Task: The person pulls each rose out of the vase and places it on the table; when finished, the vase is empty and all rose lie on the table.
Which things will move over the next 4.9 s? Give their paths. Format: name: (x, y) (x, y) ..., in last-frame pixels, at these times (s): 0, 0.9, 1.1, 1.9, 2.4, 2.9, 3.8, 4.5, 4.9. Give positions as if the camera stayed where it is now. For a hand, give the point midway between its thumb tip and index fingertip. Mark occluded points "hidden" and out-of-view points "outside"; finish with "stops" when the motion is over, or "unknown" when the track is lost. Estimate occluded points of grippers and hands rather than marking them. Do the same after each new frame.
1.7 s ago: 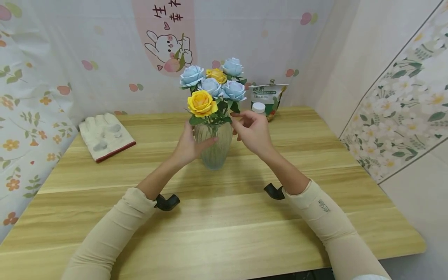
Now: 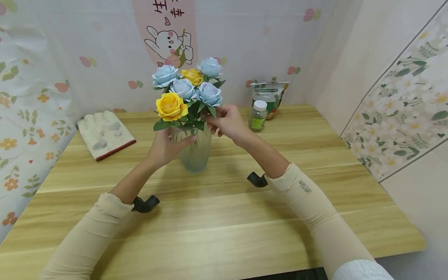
light blue rose: (209, 95) (221, 89) (217, 93) (231, 88) (263, 81) (325, 76) (331, 79) (312, 100) (304, 111)
right hand: (206, 118) (210, 111) (206, 118) (207, 116) (222, 107) (262, 91) (305, 113) (310, 132) (311, 138)

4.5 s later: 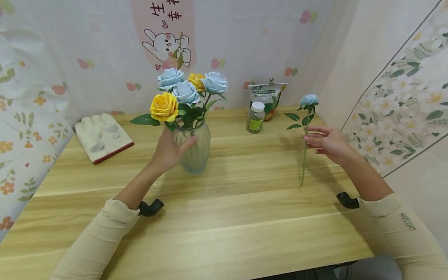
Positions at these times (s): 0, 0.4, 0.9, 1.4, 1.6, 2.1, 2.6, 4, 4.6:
light blue rose: (309, 101) (302, 112) (289, 121) stops
right hand: (308, 132) (308, 138) (303, 144) (303, 147) (303, 147) (304, 145) (280, 141) (210, 116) (209, 119)

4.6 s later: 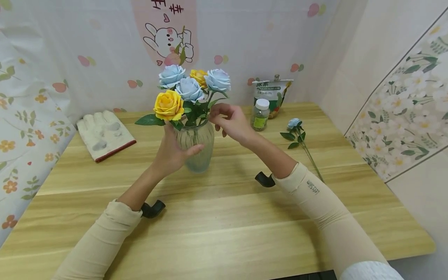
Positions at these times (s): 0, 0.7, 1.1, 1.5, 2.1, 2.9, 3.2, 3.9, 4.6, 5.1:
light blue rose: (218, 80) (221, 77) (227, 86) (227, 91) (231, 96) (228, 95) (231, 97) (234, 92) (236, 90) (241, 82)

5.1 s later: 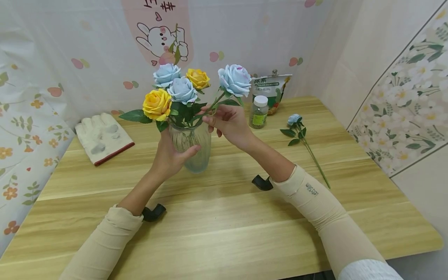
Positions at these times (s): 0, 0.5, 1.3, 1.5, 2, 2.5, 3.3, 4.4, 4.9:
light blue rose: (234, 80) (242, 72) (276, 59) (287, 62) (329, 72) (343, 82) (287, 79) (288, 102) (275, 121)
right hand: (205, 116) (209, 109) (227, 96) (234, 96) (255, 94) (271, 98) (280, 123) (299, 133) (292, 146)

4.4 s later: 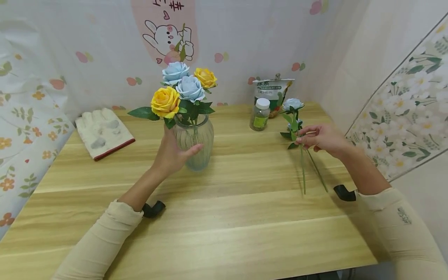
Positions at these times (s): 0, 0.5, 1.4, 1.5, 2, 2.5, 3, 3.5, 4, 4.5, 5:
light blue rose: (293, 105) (279, 123) (273, 128) stops
light blue rose: (190, 89) (190, 89) (190, 89) (190, 89) (190, 89) (190, 89) (190, 89) (190, 91) (194, 100) (199, 102) (212, 96)
right hand: (300, 136) (293, 149) (285, 142) (279, 142) (236, 129) (212, 114) (205, 110) (198, 117) (194, 117) (197, 120) (205, 113)

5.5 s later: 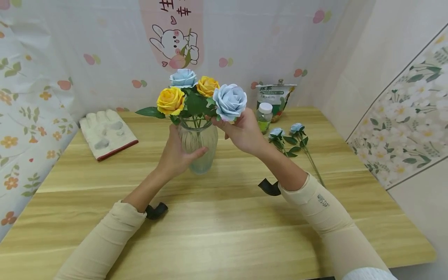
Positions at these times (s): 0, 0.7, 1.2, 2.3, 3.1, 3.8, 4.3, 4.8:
light blue rose: (230, 102) (227, 99) (234, 102) (257, 97) (354, 88) (257, 85) (239, 104) (229, 113)
right hand: (216, 116) (213, 118) (212, 116) (225, 113) (274, 104) (250, 129) (240, 141) (236, 147)

